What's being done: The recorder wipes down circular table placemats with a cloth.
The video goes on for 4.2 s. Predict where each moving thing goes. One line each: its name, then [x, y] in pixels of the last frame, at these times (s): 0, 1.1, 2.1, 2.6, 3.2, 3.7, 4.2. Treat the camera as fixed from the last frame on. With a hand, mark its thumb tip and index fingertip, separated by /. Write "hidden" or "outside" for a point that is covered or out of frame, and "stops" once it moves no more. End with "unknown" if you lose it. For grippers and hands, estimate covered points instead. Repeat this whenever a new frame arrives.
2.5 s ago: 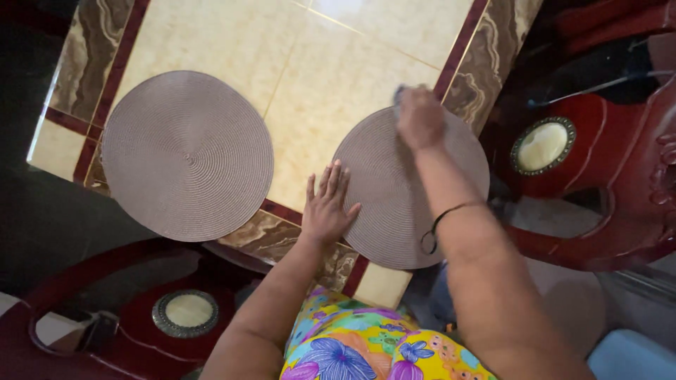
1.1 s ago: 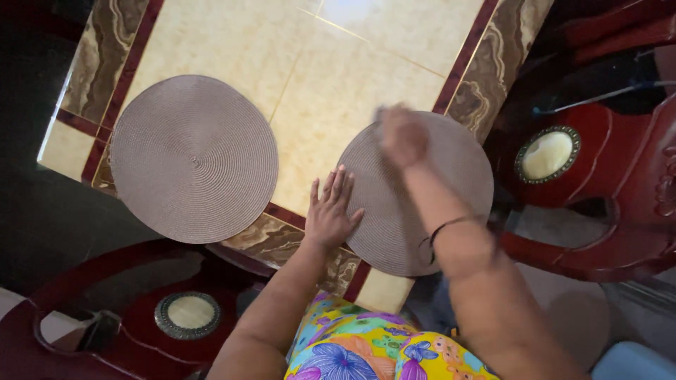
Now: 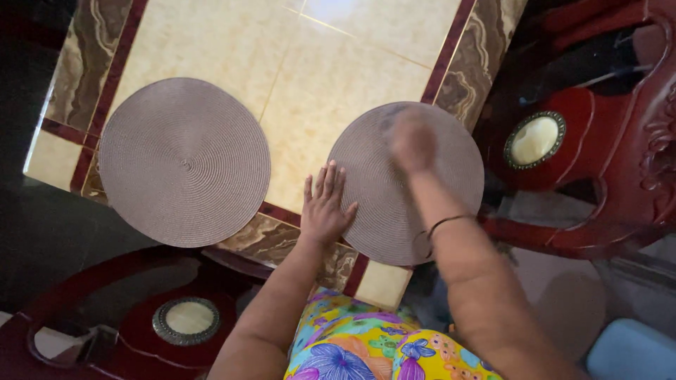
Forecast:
round taupe woven placemat: [406, 183] [393, 216] [398, 198] stops
small blue-grey cloth: [392, 117] [376, 169] [351, 148] [329, 159] [337, 131] [319, 153] [331, 165]
left hand: [355, 205]/[341, 169] [341, 232]/[327, 207] [352, 211]/[326, 177] stops
right hand: [398, 125]/[399, 125] [375, 178]/[384, 160] [355, 162]/[355, 153] [336, 167]/[335, 162] [340, 143]/[340, 134] [328, 154]/[327, 145] [339, 170]/[338, 168]

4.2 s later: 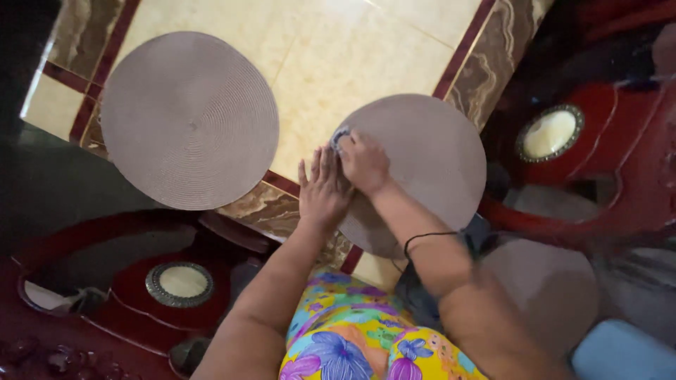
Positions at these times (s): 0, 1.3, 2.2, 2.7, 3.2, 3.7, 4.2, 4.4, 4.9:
round taupe woven placemat: [406, 175] [403, 170] [388, 143] [393, 146] [394, 142] [396, 146] stops
small blue-grey cloth: [341, 139] [420, 133] [395, 161] [420, 124] [415, 118] [410, 116] [406, 119] [398, 157] [410, 154]
left hand: [357, 185]/[333, 148] [356, 183]/[331, 149] [388, 192]/[361, 153] [390, 195]/[365, 150] [391, 195]/[367, 150] [391, 198]/[370, 153] stops
right hand: [349, 145]/[348, 142] [423, 143]/[427, 135] [406, 163]/[406, 157] [420, 129]/[426, 122] [416, 131]/[420, 123] [415, 127]/[416, 121] [409, 128]/[412, 116] [398, 166]/[401, 165] [412, 163]/[411, 157]

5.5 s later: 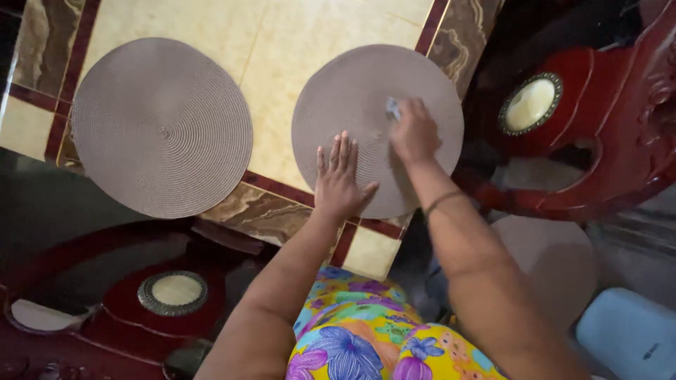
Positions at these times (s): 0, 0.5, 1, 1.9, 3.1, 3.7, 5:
small blue-grey cloth: [394, 109] [393, 103] [386, 104] [390, 102] [377, 146] [375, 138] [404, 110]
right hand: [400, 117]/[398, 108] [395, 113]/[396, 105] [386, 118]/[389, 111] [395, 110]/[398, 104] [379, 152]/[379, 144] [387, 142]/[385, 134] [407, 117]/[409, 106]

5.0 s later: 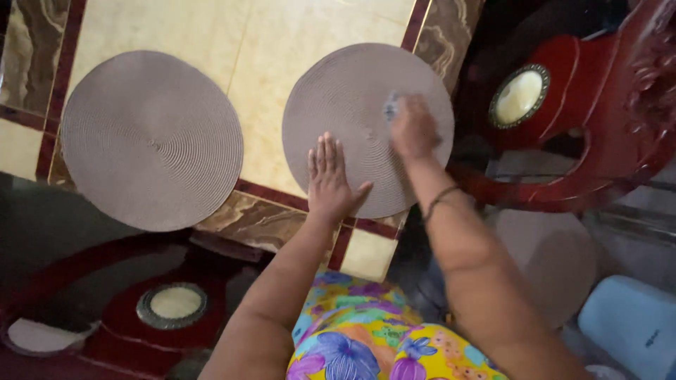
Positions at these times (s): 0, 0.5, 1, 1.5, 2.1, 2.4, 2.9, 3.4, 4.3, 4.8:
round taupe woven placemat: [370, 133] [370, 133] [367, 133] [370, 139] [364, 141] [357, 143] [400, 107] [341, 151] [354, 126] [357, 127]
small blue-grey cloth: [393, 108] [410, 99] [368, 81] [393, 172] [445, 155] [432, 165] [432, 161] [331, 225] [380, 99] [390, 100]
left hand: [370, 188]/[335, 143] [371, 182]/[333, 138] [369, 184]/[333, 139] [370, 184]/[334, 140] [333, 171]/[299, 137] [302, 156]/[261, 134] [312, 132]/[308, 118] [261, 166]/[275, 151] [333, 190]/[289, 156] [334, 192]/[291, 157]
right hand: [396, 115]/[397, 104] [414, 104]/[420, 96] [378, 84]/[381, 82] [395, 179]/[396, 171] [447, 156]/[455, 151] [431, 154]/[435, 149] [429, 164]/[436, 162] [334, 230]/[328, 214] [376, 108]/[379, 94] [397, 89]/[396, 84]

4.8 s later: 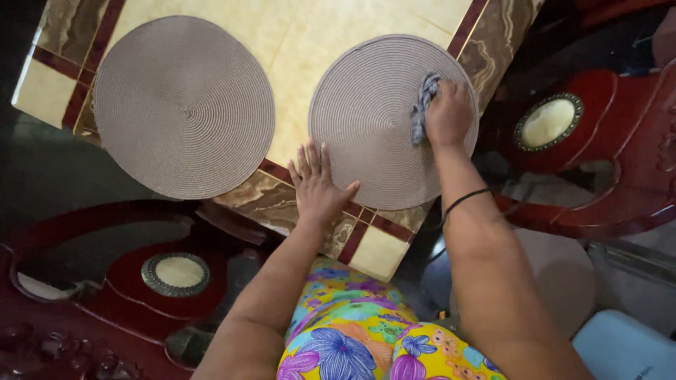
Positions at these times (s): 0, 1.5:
small blue-grey cloth: [425, 103] [344, 143]
right hand: [433, 94]/[434, 89] [343, 159]/[338, 145]

